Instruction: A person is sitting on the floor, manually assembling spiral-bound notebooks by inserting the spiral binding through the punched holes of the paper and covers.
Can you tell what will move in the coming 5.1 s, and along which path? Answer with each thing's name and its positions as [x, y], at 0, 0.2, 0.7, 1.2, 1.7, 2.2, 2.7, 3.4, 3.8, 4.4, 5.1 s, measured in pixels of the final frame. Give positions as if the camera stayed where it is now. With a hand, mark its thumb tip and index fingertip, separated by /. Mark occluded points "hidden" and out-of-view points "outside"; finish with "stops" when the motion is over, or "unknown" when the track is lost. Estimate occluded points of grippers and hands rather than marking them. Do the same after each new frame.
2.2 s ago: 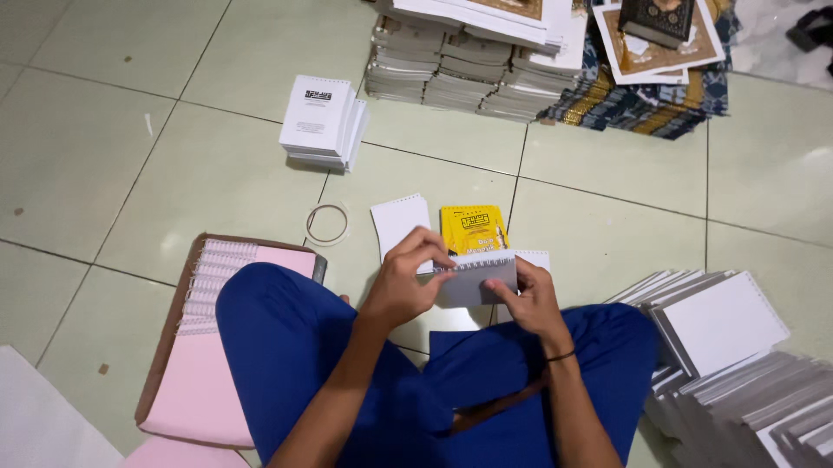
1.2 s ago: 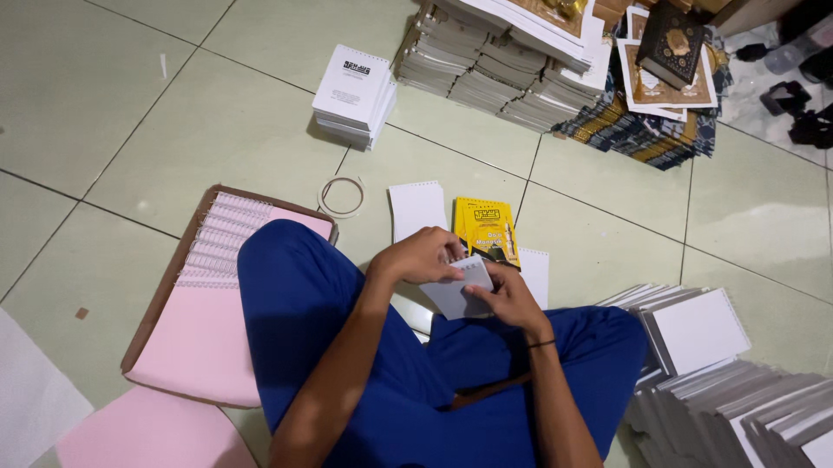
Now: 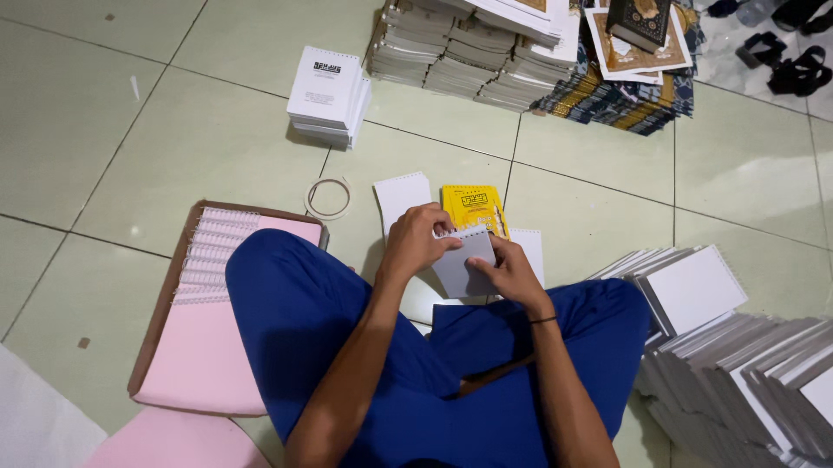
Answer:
white spiral-bound notebook: [465, 263] [476, 257] [612, 237] [760, 276] [733, 276] hidden hidden hidden hidden hidden hidden
left hand: [456, 248]/[449, 232] [466, 239]/[454, 216] [576, 242]/[561, 218] [698, 278]/[700, 251] [558, 233]/[559, 221] [201, 87]/[208, 86] [136, 98]/[157, 92] [147, 88]/[168, 84] stops
right hand: [468, 261]/[466, 247] [475, 254]/[476, 244] [598, 237]/[618, 224] [689, 298]/[725, 283] [634, 260]/[666, 237] [361, 162]/[345, 130] [315, 132]/[286, 112] [319, 136]/[305, 95] [312, 101]/[303, 94] [310, 98]/[305, 94] [322, 109]/[311, 112]

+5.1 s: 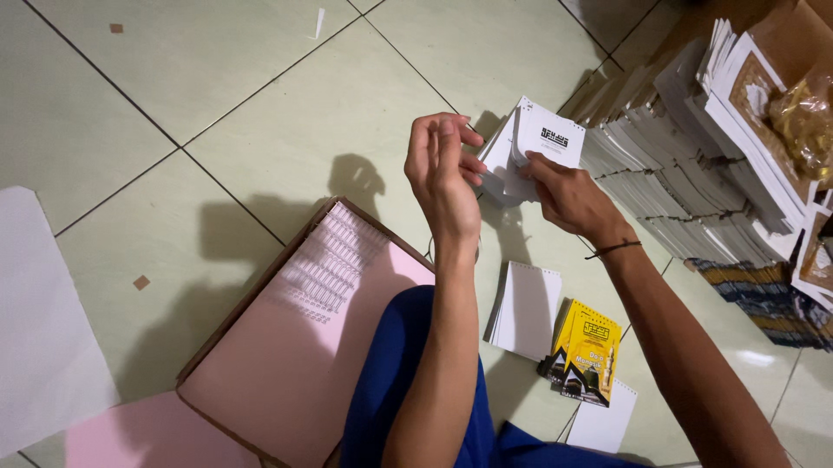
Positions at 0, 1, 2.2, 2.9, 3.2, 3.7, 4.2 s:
block of punched white printed pages: [547, 149] [546, 149] [545, 150] [545, 148] [545, 149] [539, 147] [549, 128]
left hand: [446, 121]/[464, 124] [445, 120]/[457, 121] [439, 119]/[452, 120] [436, 119]/[450, 120] [437, 119]/[450, 121] [481, 126]/[489, 128] [560, 190]/[490, 136]
right hand: [539, 184]/[526, 180] [540, 184]/[528, 157] [523, 200]/[519, 180] [530, 196]/[523, 159] [532, 190]/[521, 167] [547, 170]/[536, 138] [583, 130]/[577, 89]

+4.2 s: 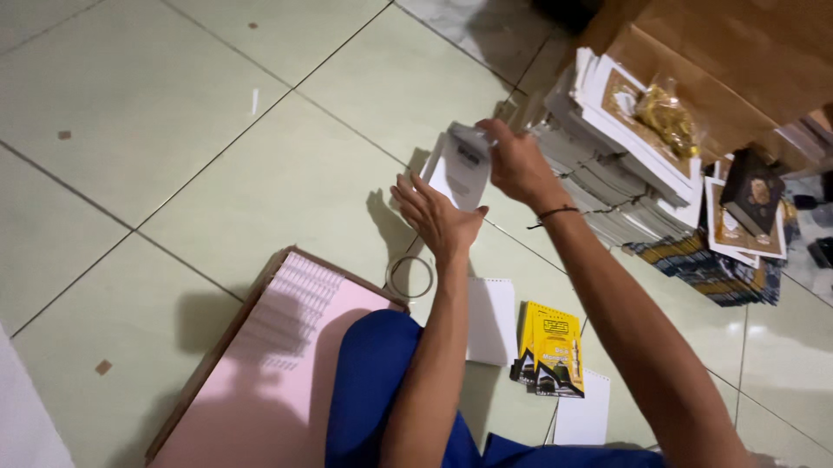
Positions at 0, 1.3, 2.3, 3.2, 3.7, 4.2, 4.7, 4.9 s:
block of punched white printed pages: [469, 159] [646, 381] [617, 375] [619, 384] [605, 389] [570, 362] [512, 320] [515, 326]
left hand: [484, 207]/[415, 173] [574, 279]/[552, 296] [624, 388]/[617, 362] [639, 370]/[643, 381] [615, 381]/[603, 361] [572, 358]/[554, 327] [524, 315]/[496, 296] [524, 318]/[496, 298]
right hand: [491, 155]/[477, 124] [638, 429]/[644, 410] [605, 384]/[630, 367] [584, 382]/[587, 369] [600, 404]/[605, 391] [606, 378]/[610, 361] [571, 373]/[596, 369] [569, 372]/[594, 372]

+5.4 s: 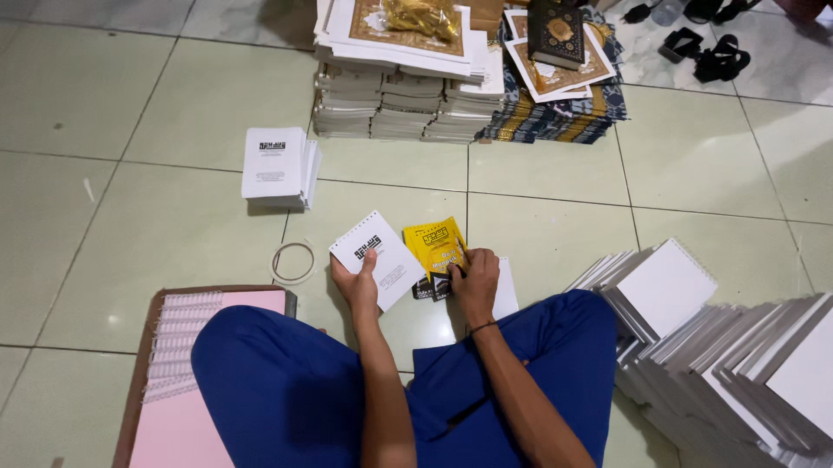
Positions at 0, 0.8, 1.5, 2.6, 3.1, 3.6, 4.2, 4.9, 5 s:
block of punched white printed pages: [377, 260] [394, 274] [294, 230] [289, 237] [335, 247] [417, 246] [452, 239] stops
yellow printed cover: [439, 250] [446, 262] [283, 227] [268, 234] [318, 241] [389, 220] hidden hidden hidden
plain white punched cover sheet: [374, 254] [374, 254] [374, 254] [361, 253] [385, 223] [421, 231] [452, 225] stops
left hand: [381, 250]/[356, 243] [402, 261]/[384, 253] [293, 205]/[247, 201] [282, 215]/[250, 211] [337, 225]/[317, 215] [415, 230]/[394, 217] [449, 222]/[439, 218] [458, 239]/[433, 221] [463, 238]/[425, 209]
right hand: [451, 267]/[467, 254] [449, 256]/[450, 268] [388, 270]/[402, 259] [385, 261]/[395, 266] [412, 232]/[412, 242] [418, 256]/[427, 251] [448, 250]/[464, 235] [453, 250]/[457, 240] [450, 249]/[457, 239]

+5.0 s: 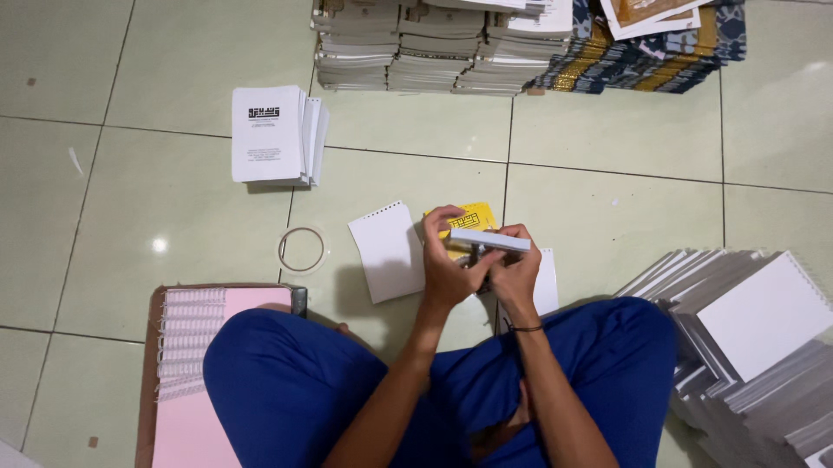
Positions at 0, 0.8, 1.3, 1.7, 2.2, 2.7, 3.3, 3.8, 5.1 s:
block of punched white printed pages: [489, 242] [490, 236] [478, 246] [476, 246] [479, 243] [462, 263] outside outside [336, 273]
plain white punched cover sheet: [489, 247] [487, 242] [478, 246] [476, 246] [479, 243] [461, 265] outside outside [337, 271]
white wire spiral binding: hidden hidden hidden hidden hidden hidden hidden [173, 406] [421, 317]
white wire spiral binding: hidden hidden hidden hidden hidden hidden hidden [180, 414] [399, 353]
left hand: [502, 253]/[455, 215] [524, 262]/[454, 210] [474, 227]/[446, 206] [475, 223]/[443, 203] [477, 238]/[445, 205] [449, 276]/[420, 230] outside outside [334, 273]/[298, 256]
right hand: [485, 251]/[495, 241] [484, 255]/[495, 240] [482, 263]/[489, 229] [480, 250]/[484, 224] [480, 252]/[489, 230] [462, 272]/[474, 254] [145, 466]/[134, 453] [186, 417]/[182, 401] [446, 328]/[433, 314]

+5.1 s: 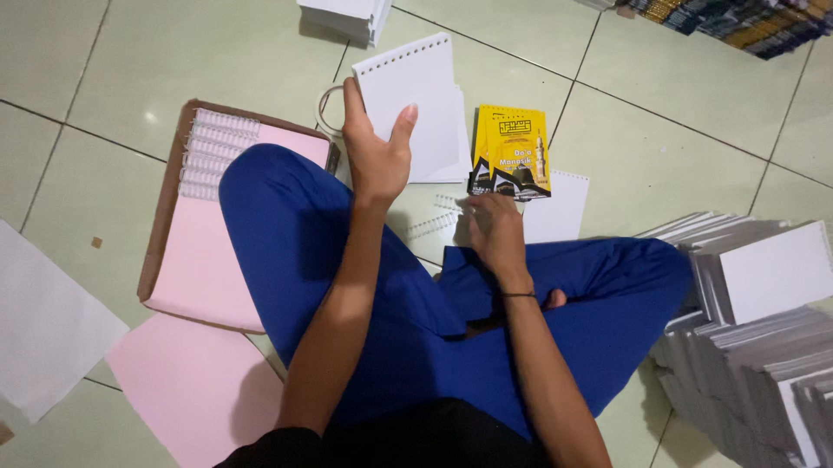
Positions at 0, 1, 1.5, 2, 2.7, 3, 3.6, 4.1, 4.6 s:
block of punched white printed pages: [409, 107] [460, 157] [473, 186] [477, 190] [486, 195] [486, 207] [473, 211] stops
plain white punched cover sheet: [409, 107] [460, 157] [473, 186] [477, 190] [486, 195] [486, 207] [473, 211] stops
white wire spiral binding: [453, 204] [516, 155] [538, 139] [532, 147] [527, 159] [533, 184] [517, 190] stops
left hand: [408, 105]/[375, 76] [466, 150]/[445, 109] [492, 180]/[473, 129] [503, 184]/[484, 136] [505, 195]/[503, 151] [508, 201]/[505, 151] [493, 207]/[494, 156] [499, 204]/[497, 153] [499, 208]/[503, 159]
right hand: [474, 220]/[467, 203] [524, 150]/[513, 124] [520, 142]/[524, 120] [520, 148]/[518, 134] [514, 159]/[514, 148] [510, 159]/[509, 159] [496, 163]/[502, 162] [504, 178]/[508, 173] [501, 178]/[507, 172]

